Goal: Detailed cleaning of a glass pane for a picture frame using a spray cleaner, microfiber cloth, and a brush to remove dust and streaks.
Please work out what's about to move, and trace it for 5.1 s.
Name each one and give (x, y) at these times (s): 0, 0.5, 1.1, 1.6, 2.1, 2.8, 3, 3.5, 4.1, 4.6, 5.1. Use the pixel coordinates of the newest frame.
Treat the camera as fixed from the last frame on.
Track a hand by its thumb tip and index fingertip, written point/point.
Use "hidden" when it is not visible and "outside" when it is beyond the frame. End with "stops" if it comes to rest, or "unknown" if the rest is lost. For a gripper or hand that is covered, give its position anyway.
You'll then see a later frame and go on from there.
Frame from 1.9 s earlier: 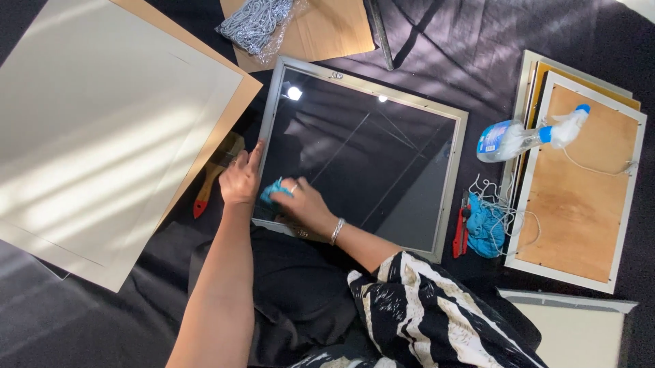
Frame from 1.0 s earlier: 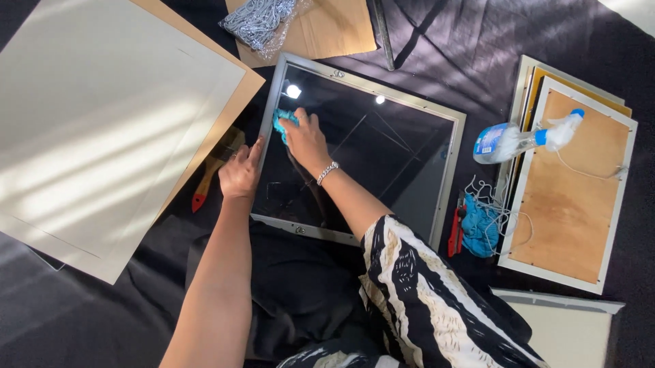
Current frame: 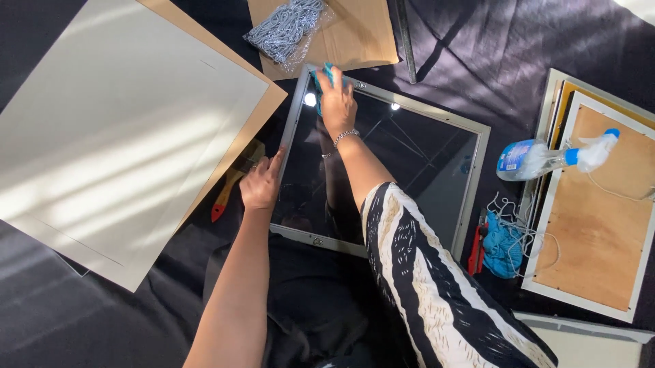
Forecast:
blue microfiber cloth: (322, 82) (303, 149) (314, 229) (308, 224) (389, 230) (433, 253) (377, 234) (362, 209) (464, 231) (317, 180) (397, 193)
left hand: (274, 167)/(281, 144) (273, 164)/(283, 151) (313, 187)/(304, 186) (297, 213)/(305, 210) (386, 228)/(390, 229) (422, 252)/(432, 252) (348, 234)/(364, 228) (371, 221)/(362, 206) (459, 239)/(462, 240) (307, 191)/(310, 185) (395, 200)/(400, 193)
right hand: (328, 95)/(317, 71) (305, 160)/(297, 148) (343, 226)/(340, 205) (461, 240)/(467, 231) (458, 235)/(468, 231) (470, 236)/(480, 226) (472, 236)/(478, 225) (482, 230)/(480, 218) (473, 225)/(486, 212) (467, 229)/(477, 214) (472, 224)/(476, 213)

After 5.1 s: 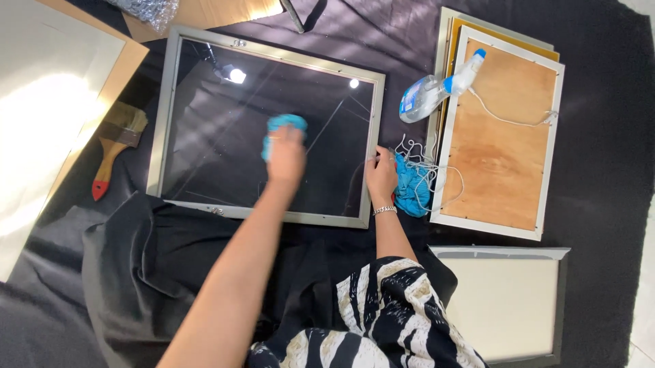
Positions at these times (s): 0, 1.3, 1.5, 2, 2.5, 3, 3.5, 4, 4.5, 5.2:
blue microfiber cloth: (283, 133) (260, 109) (338, 122) (286, 107) (209, 79) (366, 109) (244, 73) (208, 66) (304, 81) (244, 99)
left hand: (295, 144)/(299, 137) (272, 122)/(271, 109) (345, 136)/(351, 122) (284, 122)/(294, 115) (214, 90)/(217, 80) (369, 126)/(379, 112) (239, 92)/(245, 87) (221, 71)/(214, 58) (319, 93)/(315, 74) (235, 115)/(239, 105)

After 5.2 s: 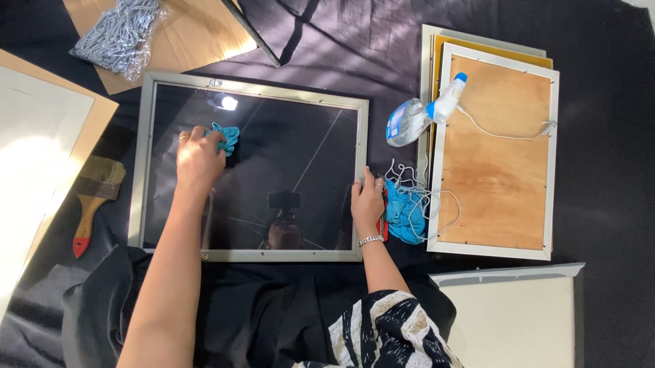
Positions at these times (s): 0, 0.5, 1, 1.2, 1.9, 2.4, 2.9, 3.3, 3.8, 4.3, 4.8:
blue microfiber cloth: (223, 139) (226, 125) (194, 121) (266, 125) (221, 135) (303, 160) (297, 175) (170, 162) (276, 165) (308, 190) (174, 179)
left hand: (218, 152)/(221, 142) (242, 130)/(240, 119) (214, 117)/(205, 104) (286, 126)/(281, 112) (212, 147)/(221, 142) (311, 176)/(308, 164) (289, 188)/(294, 182) (166, 177)/(165, 163) (279, 182)/(280, 171) (296, 202)/(301, 200) (182, 194)/(178, 180)

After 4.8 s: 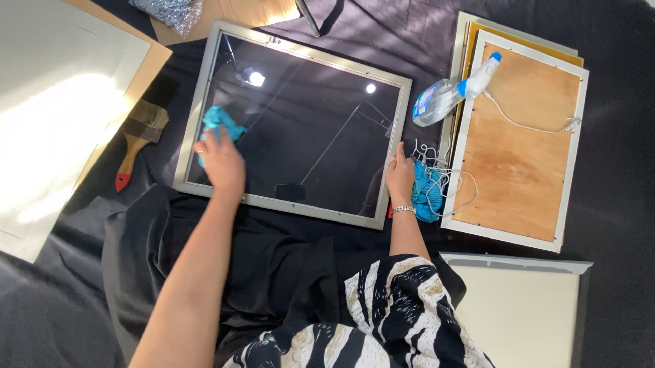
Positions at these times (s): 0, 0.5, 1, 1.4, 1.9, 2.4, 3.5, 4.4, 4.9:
blue microfiber cloth: (220, 127) (368, 172) (253, 150) (241, 147) (370, 186) (244, 171) (359, 191) (354, 163) (255, 132)
left hand: (226, 142)/(223, 128) (374, 181)/(380, 170) (241, 160)/(250, 153) (232, 175)/(246, 149) (372, 205)/(379, 193) (229, 175)/(239, 174) (365, 213)/(361, 194) (363, 172)/(367, 166) (256, 142)/(263, 137)

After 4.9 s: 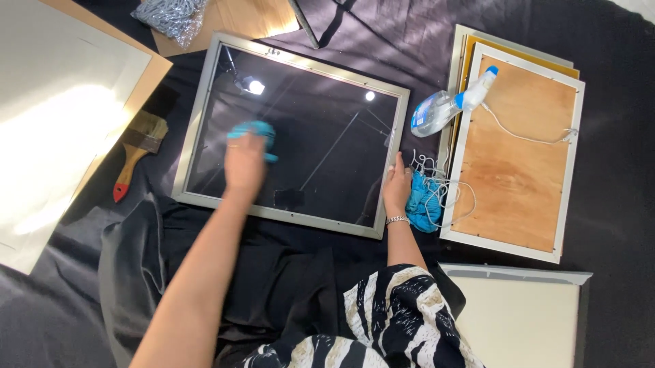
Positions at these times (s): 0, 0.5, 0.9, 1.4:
blue microfiber cloth: (254, 138) (299, 140) (377, 153) (217, 105)
left hand: (254, 147)/(262, 142) (308, 152)/(309, 149) (377, 166)/(382, 162) (225, 119)/(222, 105)

